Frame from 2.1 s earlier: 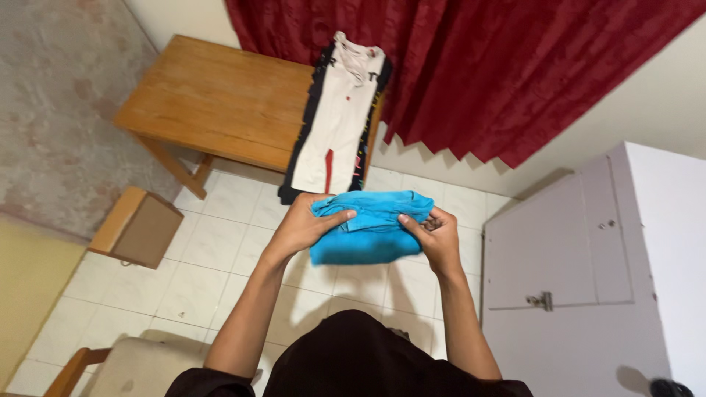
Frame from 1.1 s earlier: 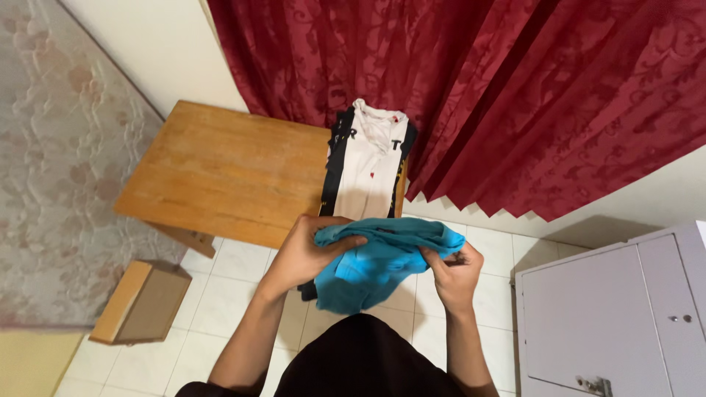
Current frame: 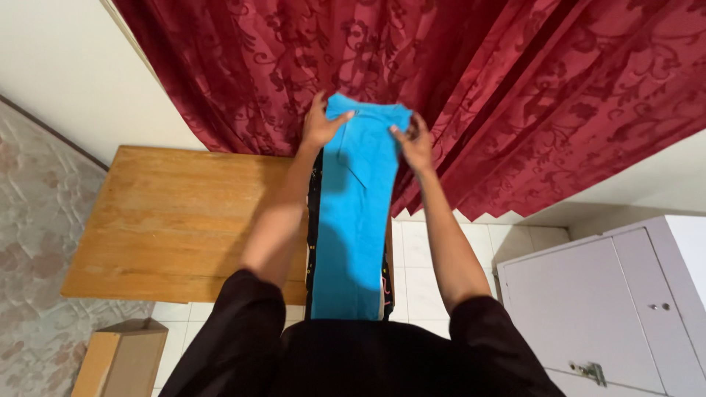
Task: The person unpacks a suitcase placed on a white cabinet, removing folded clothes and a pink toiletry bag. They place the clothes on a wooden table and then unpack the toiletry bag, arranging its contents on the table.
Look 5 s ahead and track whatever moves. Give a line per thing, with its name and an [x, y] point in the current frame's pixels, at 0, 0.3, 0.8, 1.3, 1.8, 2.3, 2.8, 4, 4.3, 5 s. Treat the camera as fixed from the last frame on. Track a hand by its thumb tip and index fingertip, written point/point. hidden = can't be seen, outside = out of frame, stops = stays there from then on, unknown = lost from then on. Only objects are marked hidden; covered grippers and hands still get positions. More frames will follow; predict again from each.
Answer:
light blue T-shirt: [356, 204] [353, 237] [354, 232] [354, 232] [354, 232] [354, 232] [354, 232] hidden hidden hidden
left hand: [355, 109]/[324, 84] [353, 228]/[342, 211] [347, 249]/[336, 227] [343, 284]/[330, 260] [345, 284]/[339, 265] [454, 335]/[454, 331] outside outside outside outside
right hand: [391, 124]/[409, 108] [344, 227]/[357, 202] [350, 240]/[363, 214] [361, 284]/[370, 263] [367, 295]/[379, 278] [461, 358]/[455, 353] outside outside outside outside

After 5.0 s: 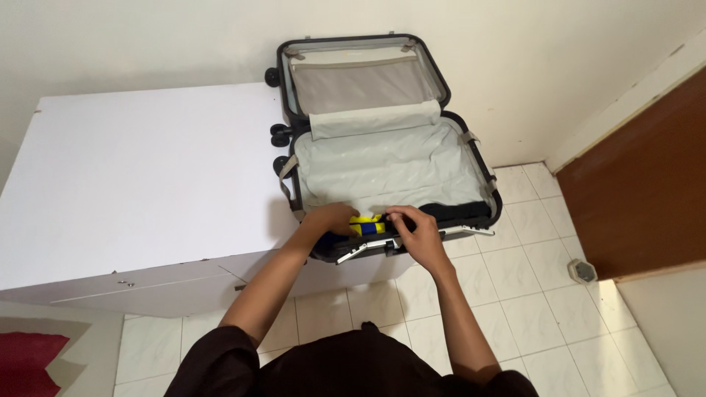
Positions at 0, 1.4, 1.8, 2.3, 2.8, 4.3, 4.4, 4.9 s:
blue and yellow jersey: [360, 226] [362, 176] [388, 180] [365, 180] [346, 211] outside outside outside
left hand: [357, 238]/[360, 214] [361, 189]/[352, 164] [365, 195]/[340, 163] [307, 186]/[337, 181] [322, 219]/[324, 201] outside outside outside
right hand: [393, 215]/[388, 209] [411, 173]/[401, 166] [407, 179]/[406, 168] [411, 195]/[391, 175] [392, 202]/[379, 191] outside outside outside

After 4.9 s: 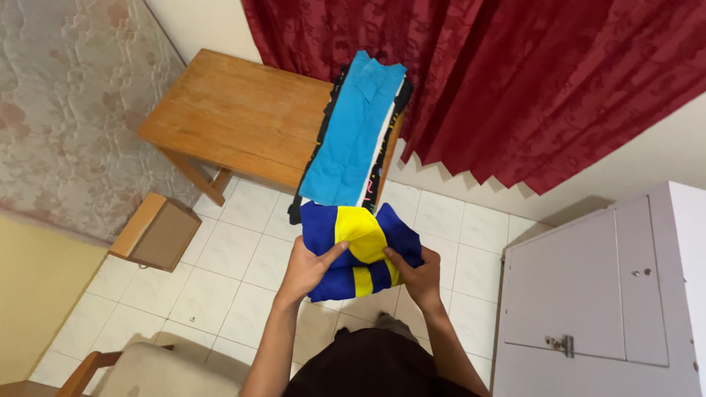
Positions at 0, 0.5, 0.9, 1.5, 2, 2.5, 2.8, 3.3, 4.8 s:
blue and yellow jersey: [356, 251] [338, 182] [334, 118] [352, 82] [355, 110] [359, 111] [359, 111] [359, 111] hidden
left hand: [346, 243]/[346, 231] [323, 166]/[325, 155] [324, 85]/[323, 75] outside [349, 129]/[349, 109] [334, 158]/[334, 136] [335, 162]/[336, 141] [347, 151]/[349, 144] outside
right hand: [387, 251]/[388, 249] [366, 188]/[368, 191] [367, 112]/[371, 119] [387, 20]/[404, 17] [348, 119]/[367, 103] [337, 151]/[355, 139] [337, 155]/[355, 143] [354, 163]/[359, 158] outside

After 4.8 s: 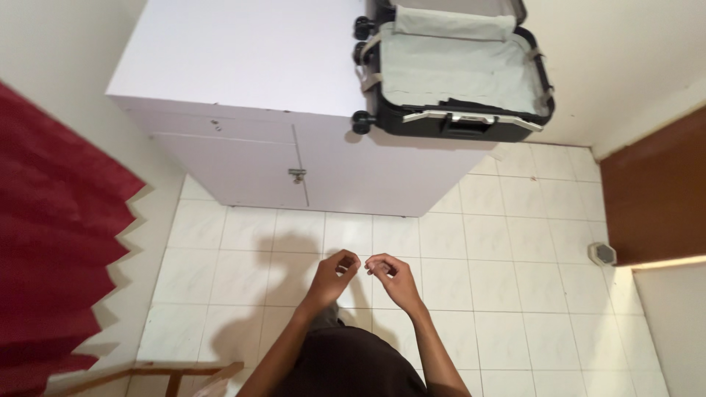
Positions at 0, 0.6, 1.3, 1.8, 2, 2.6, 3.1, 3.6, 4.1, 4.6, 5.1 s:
plain black garment: [485, 108] [485, 108] [485, 108] [465, 94] [465, 94] [472, 31] [434, 18] [371, 68] [307, 164] [218, 354] outside
left hand: [359, 263]/[359, 263] [417, 153]/[415, 155] [458, 48]/[458, 48] [449, 79]/[455, 67] [452, 75]/[456, 65] outside outside [359, 45]/[371, 39] [305, 203]/[286, 183] outside outside
right hand: [370, 264]/[366, 264] [443, 166]/[437, 167] [505, 60]/[500, 63] [480, 63]/[477, 61] [478, 65]/[477, 67] [493, 29]/[497, 9] [470, 17]/outside [433, 33]/[423, 18] [350, 123]/[333, 116] [230, 306]/[197, 304] outside

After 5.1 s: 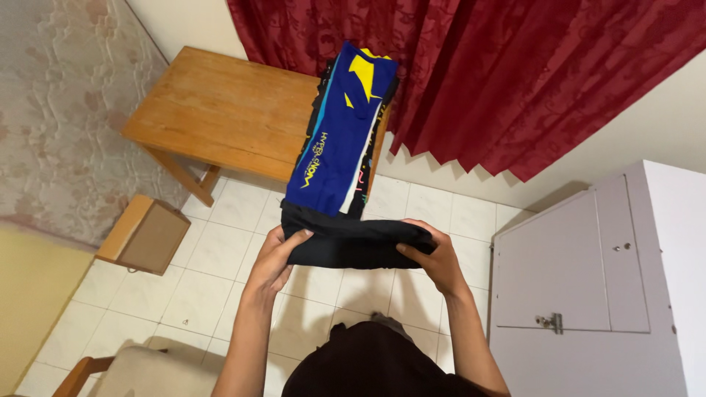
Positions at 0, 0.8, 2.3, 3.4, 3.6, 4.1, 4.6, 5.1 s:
plain black garment: [355, 241] [320, 150] [335, 101] [345, 104] [345, 104] [345, 104] hidden hidden
left hand: [309, 231]/[313, 227] [284, 129]/[288, 133] [331, 112]/[325, 90] [345, 148]/[347, 135] [367, 168]/[371, 164] [411, 280]/[413, 280] [453, 391]/[452, 395] outside
right hand: [398, 248]/[397, 225] [361, 150]/[360, 144] [331, 93]/[349, 83] [338, 169]/[352, 161] [356, 189]/[363, 184] [411, 293]/[412, 287] outside outside

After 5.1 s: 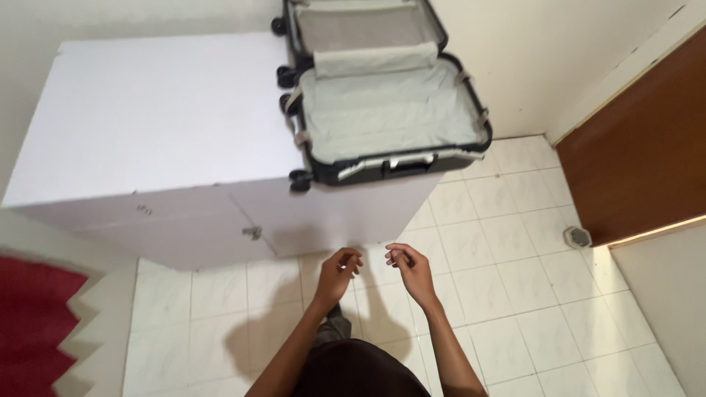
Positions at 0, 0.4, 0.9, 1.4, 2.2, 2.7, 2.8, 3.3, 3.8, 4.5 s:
left hand: [356, 256]/[360, 255] [365, 157]/[370, 157] [379, 81]/[386, 83] [376, 2]/[380, 1] outside outside outside stops
right hand: [394, 249]/[387, 246] [397, 149]/[390, 148] [404, 84]/[397, 84] [421, 5]/[413, 1] outside outside outside outside outside outside

